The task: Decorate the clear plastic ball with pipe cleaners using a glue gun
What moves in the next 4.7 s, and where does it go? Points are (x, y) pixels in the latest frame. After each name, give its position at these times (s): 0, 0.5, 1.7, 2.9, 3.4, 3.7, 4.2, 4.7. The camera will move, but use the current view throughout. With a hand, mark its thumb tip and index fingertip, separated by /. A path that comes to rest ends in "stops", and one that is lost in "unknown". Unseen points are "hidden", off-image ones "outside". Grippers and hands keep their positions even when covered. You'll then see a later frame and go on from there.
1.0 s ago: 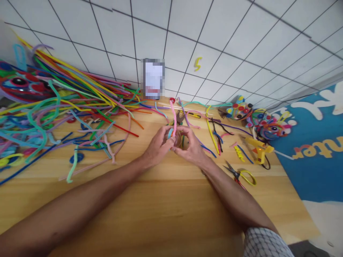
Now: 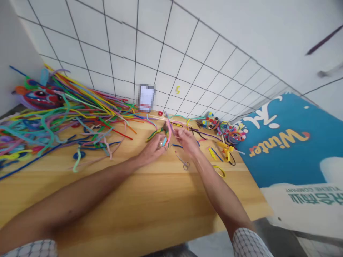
clear plastic ball wrapped with pipe cleaners: (165, 141) (172, 149) (161, 158) (158, 157) stops
left hand: (166, 147)/(167, 138) (174, 154)/(176, 145) (163, 165)/(164, 152) (162, 157)/(160, 150) (160, 156)/(159, 148) (161, 158)/(159, 148) (159, 148)/(161, 153) (158, 147)/(159, 152)
right hand: (176, 131)/(175, 130) (174, 149)/(176, 147) (163, 156)/(166, 157) unknown

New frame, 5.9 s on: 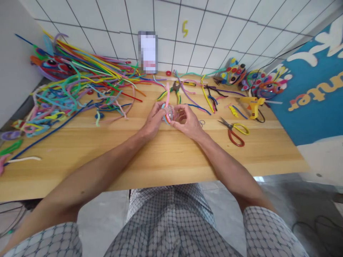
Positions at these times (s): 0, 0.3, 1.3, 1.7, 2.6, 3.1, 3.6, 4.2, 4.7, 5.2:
clear plastic ball wrapped with pipe cleaners: (168, 114) (168, 115) (172, 115) (173, 117) stops
left hand: (168, 108)/(166, 105) (169, 109)/(167, 105) (178, 122)/(174, 110) (178, 124)/(178, 112) unknown
right hand: (168, 122)/(173, 109) (168, 123)/(173, 110) (175, 113)/(173, 111) (174, 113)/(175, 113) (173, 113)/(177, 113) (174, 114)/(177, 113) (176, 111)/(178, 113) stops

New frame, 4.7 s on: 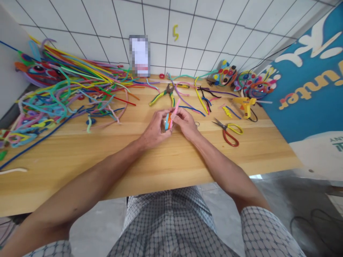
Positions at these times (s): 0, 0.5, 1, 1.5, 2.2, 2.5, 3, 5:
clear plastic ball wrapped with pipe cleaners: (168, 122) (166, 121) (167, 122) (165, 119) (164, 118) (164, 116) (165, 119) hidden
right hand: (169, 115)/(171, 116) (170, 114)/(170, 115) (170, 113)/(171, 116) (168, 117)/(170, 111) (164, 124)/(167, 112) (163, 125)/(167, 112) (166, 125)/(163, 116) unknown

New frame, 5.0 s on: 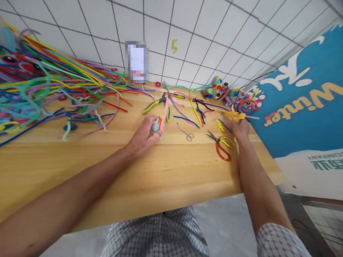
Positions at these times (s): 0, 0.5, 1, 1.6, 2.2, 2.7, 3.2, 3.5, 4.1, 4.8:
yellow hot glue gun: hidden (204, 115) (199, 124) (199, 125) (199, 125) (198, 124) (197, 114) (193, 118) stops

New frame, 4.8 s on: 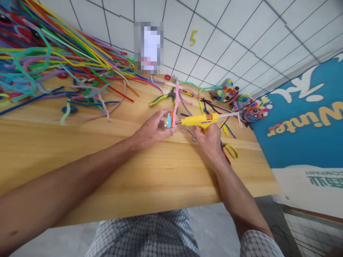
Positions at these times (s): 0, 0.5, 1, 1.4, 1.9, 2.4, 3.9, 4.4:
yellow hot glue gun: (202, 120) (201, 121) (200, 120) (200, 121) (199, 120) (199, 120) (221, 116) (242, 124)
left hand: (176, 130)/(174, 113) (177, 131)/(174, 114) (175, 131)/(174, 115) (177, 131)/(175, 117) (176, 131)/(176, 117) (175, 131)/(176, 118) (177, 129)/(175, 120) (175, 130)/(175, 121)
right hand: (194, 126)/(197, 128) (195, 127)/(197, 130) (196, 127)/(196, 128) (195, 127)/(196, 129) (195, 128)/(196, 128) (195, 127)/(197, 130) (210, 120)/(214, 120) (235, 126)/(238, 127)

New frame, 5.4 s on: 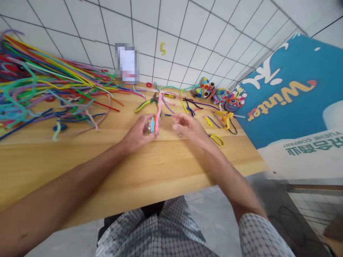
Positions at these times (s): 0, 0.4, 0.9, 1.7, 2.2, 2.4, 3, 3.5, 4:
left hand: (158, 133)/(157, 116) (159, 136)/(160, 120) (157, 139)/(160, 121) (157, 130)/(158, 121) (156, 126)/(156, 119) (156, 127)/(156, 119) (153, 129)/(152, 119) (152, 125)/(152, 118) (154, 124)/(153, 118)
right hand: (172, 125)/(173, 118) (154, 123)/(161, 123) (154, 126)/(158, 124) (156, 127)/(162, 121) (155, 134)/(158, 122) (155, 135)/(158, 123) stops

